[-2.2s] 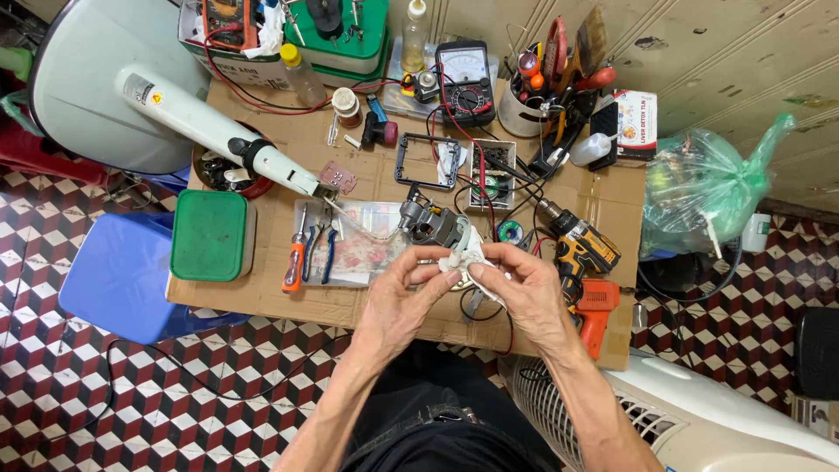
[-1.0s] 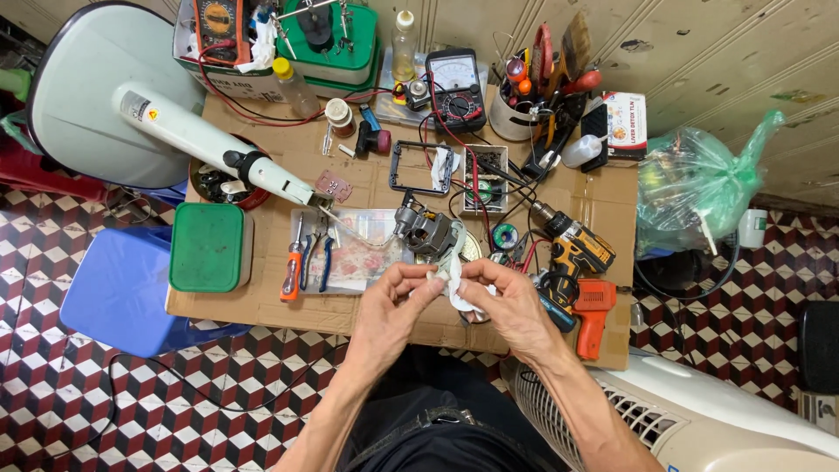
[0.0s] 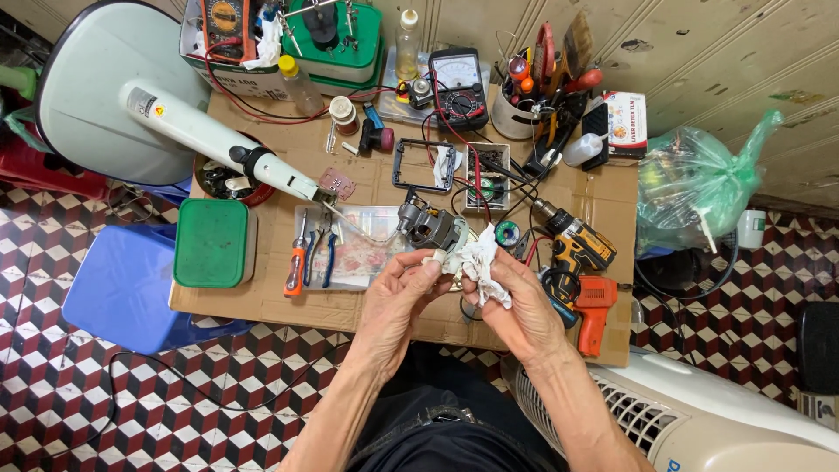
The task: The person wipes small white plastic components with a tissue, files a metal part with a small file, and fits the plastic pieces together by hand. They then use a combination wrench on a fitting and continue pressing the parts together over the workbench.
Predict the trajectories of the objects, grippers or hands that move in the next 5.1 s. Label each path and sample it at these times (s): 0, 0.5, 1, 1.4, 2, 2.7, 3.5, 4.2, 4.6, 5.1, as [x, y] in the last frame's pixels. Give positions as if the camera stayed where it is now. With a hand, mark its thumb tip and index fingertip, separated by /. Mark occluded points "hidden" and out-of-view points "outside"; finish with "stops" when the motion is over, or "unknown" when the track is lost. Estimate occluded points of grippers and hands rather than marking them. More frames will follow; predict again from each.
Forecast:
small white plastic part: [442, 260] [415, 255] [393, 210] [398, 188] [402, 149] [407, 141] [319, 184] [337, 158] [376, 165] [396, 186]
crumpled white tissue: [478, 264] [444, 254] [468, 159] [431, 146] [415, 152] [415, 152] [415, 152] [415, 152] [455, 133] [428, 154]
left hand: [431, 267]/[434, 254] [415, 260]/[411, 257] [389, 210]/[387, 212] [391, 191]/[388, 188] [388, 136]/[423, 145] [390, 128]/[427, 140] [297, 171]/[352, 175] [314, 142]/[374, 155] [354, 151]/[416, 155] [370, 180]/[412, 176]
right hand: [491, 263]/[472, 246] [440, 252]/[434, 245] [471, 171]/[478, 162] [434, 154]/[445, 138] [562, 116]/[566, 113] [552, 132]/[555, 127] [439, 175]/[441, 174] [431, 164]/[427, 168] [467, 153]/[463, 142] [432, 175]/[447, 161]

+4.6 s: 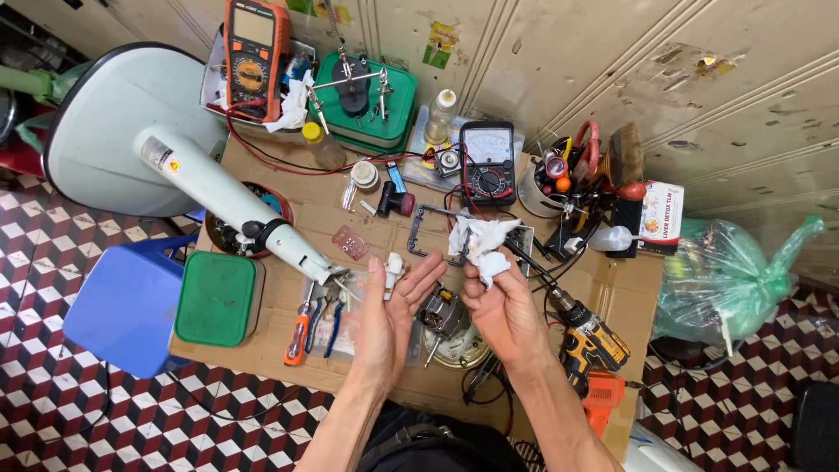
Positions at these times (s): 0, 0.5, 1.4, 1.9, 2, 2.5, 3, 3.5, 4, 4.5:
small white plastic part: [392, 273] [412, 306] [425, 290] [413, 284] [405, 285] [391, 281] [388, 267] [365, 272] [364, 285] [365, 295]
crumpled white tissue: [482, 244] [451, 278] [457, 281] [455, 272] [459, 267] [466, 249] [434, 225] stops
left hand: [371, 264]/[437, 258] [384, 301]/[430, 295] [409, 298]/[406, 280] [392, 283]/[419, 279] [384, 279]/[438, 273] [371, 273]/[416, 258] [375, 260]/[378, 264] [357, 269]/[358, 265] [358, 277]/[363, 272] [358, 285]/[366, 284]
right hand: [493, 263]/[489, 248] [453, 302]/[470, 282] [439, 302]/[466, 281] [443, 288]/[439, 279] [450, 280]/[444, 275] [451, 259]/[456, 254] [619, 224]/[624, 216] [649, 170]/[647, 158] [642, 91]/[644, 79] [632, 186]/[618, 182]

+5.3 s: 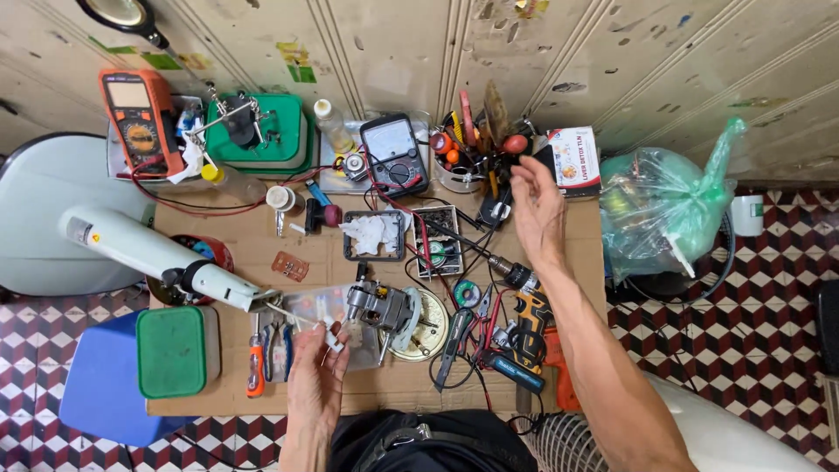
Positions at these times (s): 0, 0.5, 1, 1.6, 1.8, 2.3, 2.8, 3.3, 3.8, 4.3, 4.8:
small white plastic part: [330, 337] [320, 347] [305, 354] [324, 367] [345, 379] [389, 407] [381, 428] [383, 438] [374, 443] [338, 427] [347, 420]
yellow utility knife: [456, 127] hidden hidden [464, 101] [559, 219] [509, 364] [480, 402] [502, 318] [468, 352] stops
green-handled utility knife: [454, 346] [454, 346] [454, 346] [454, 346] [454, 346] [454, 346] [454, 346] [454, 346] [454, 346] [464, 370] [521, 364]
left hand: [316, 334]/[323, 330] [303, 344]/[312, 336] [290, 351]/[299, 343] [309, 365]/[317, 358] [331, 377]/[338, 372] [377, 403]/[385, 399] [369, 427]/[376, 419] [370, 437]/[378, 429] [359, 446]/[367, 435] [343, 436]/[336, 422] [354, 427]/[345, 411]
right hand: [517, 178]/[523, 158] [446, 118]/[433, 112] [457, 139]/[446, 130] [517, 83]/[520, 75] [603, 254]/[595, 223] [515, 386]/[503, 351] [496, 384]/[486, 370] [508, 307]/[518, 300] [470, 330]/[461, 321] [497, 364]/[491, 349] [554, 383]/[557, 361]

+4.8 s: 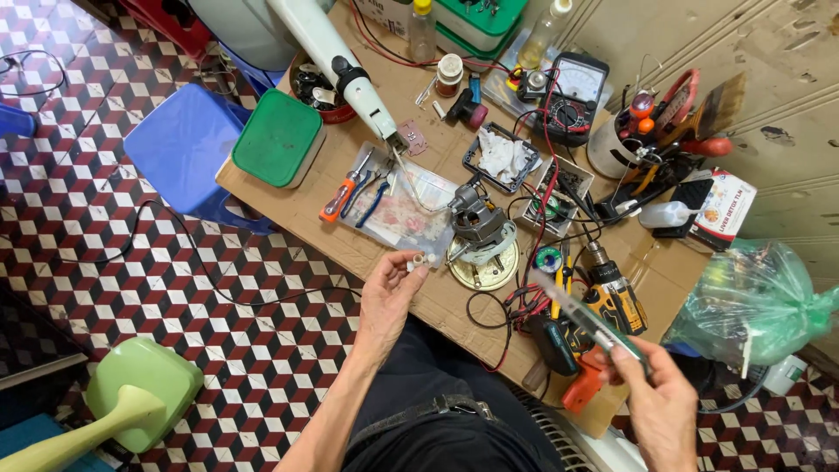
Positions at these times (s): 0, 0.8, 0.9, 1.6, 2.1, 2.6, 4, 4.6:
small white plastic part: [419, 262] [431, 220] [429, 209] [395, 152] hidden hidden hidden [421, 199]
green-handled utility knife: [590, 323] [503, 298] [480, 289] [404, 178] [399, 164] [400, 171] [437, 228] [455, 249]
left hand: [424, 271]/[420, 256] [434, 236]/[433, 213] [432, 225]/[431, 206] [394, 167]/[405, 123] [392, 154]/[392, 138] [390, 164]/[400, 139] [402, 207]/[419, 190] [414, 212]/[433, 192]
right hand: [608, 356]/[613, 344] [510, 244]/[485, 231] [476, 242]/[473, 209] [391, 185]/[422, 149] [384, 166]/[409, 138] [387, 168]/[406, 147] [418, 228]/[449, 199] [437, 249]/[481, 217]

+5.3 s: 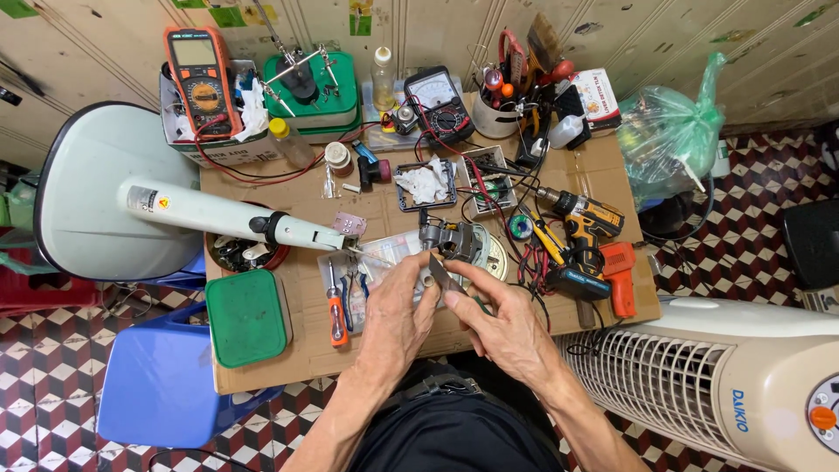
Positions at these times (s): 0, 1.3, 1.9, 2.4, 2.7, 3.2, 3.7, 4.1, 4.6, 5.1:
small white plastic part: hidden hidden hidden [420, 251] [416, 237] [449, 246] [461, 241] [452, 257] [454, 242] [473, 245]
green-handled utility knife: [455, 287] [481, 290] [494, 271] [709, 288] [568, 313] [511, 269] [514, 269] [547, 246] [550, 238] [489, 267]
left hand: [435, 286]/[431, 258] [454, 289]/[460, 262] [461, 271]/[463, 252] [430, 263]/[438, 234] [432, 252]/[429, 213] [450, 258]/[452, 235] [472, 258]/[455, 219] [461, 261]/[449, 232] [437, 247]/[450, 226] [478, 264]/[456, 225]
right hand: [450, 301]/[446, 267] [468, 293]/[478, 271] [479, 273]/[509, 261] [681, 250]/[698, 254] [559, 273]/[560, 253] [476, 251]/[461, 237] [477, 258]/[471, 247] [542, 213]/[491, 220] [536, 201]/[499, 209] [496, 276]/[466, 224]

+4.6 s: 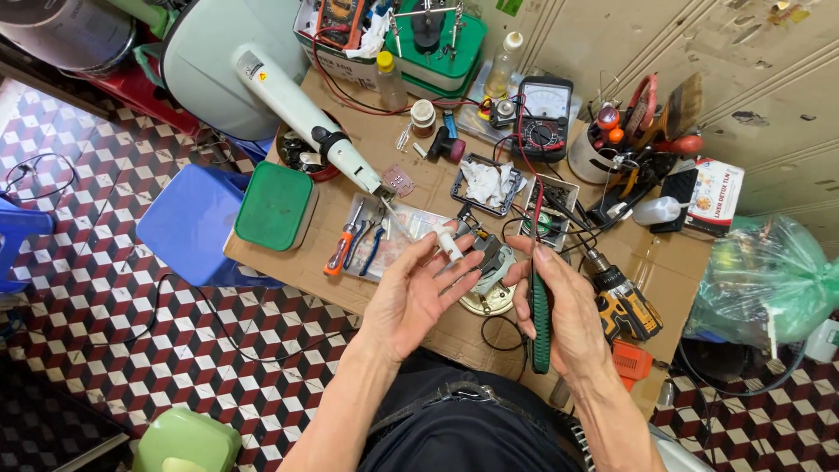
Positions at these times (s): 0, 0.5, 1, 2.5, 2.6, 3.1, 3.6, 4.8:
small white plastic part: [448, 244] [464, 256] [446, 260] [454, 281] [450, 283] [456, 276] [451, 277] [444, 275]
green-handled utility knife: [539, 295] [462, 283] [451, 291] [456, 303] [452, 302] [458, 296] [459, 303] [454, 306]
left hand: [427, 237]/[457, 229] [457, 276]/[460, 230] [451, 277]/[449, 246] [453, 293]/[461, 278] [444, 292]/[460, 275] [466, 286]/[466, 264] [462, 284]/[452, 279] [463, 276]/[461, 264]
right hand: [544, 251]/[512, 241] [459, 293]/[470, 235] [436, 293]/[450, 240] [447, 309]/[451, 281] [447, 309]/[449, 284] [448, 299]/[453, 274] [443, 305]/[454, 270] [440, 311]/[454, 264]

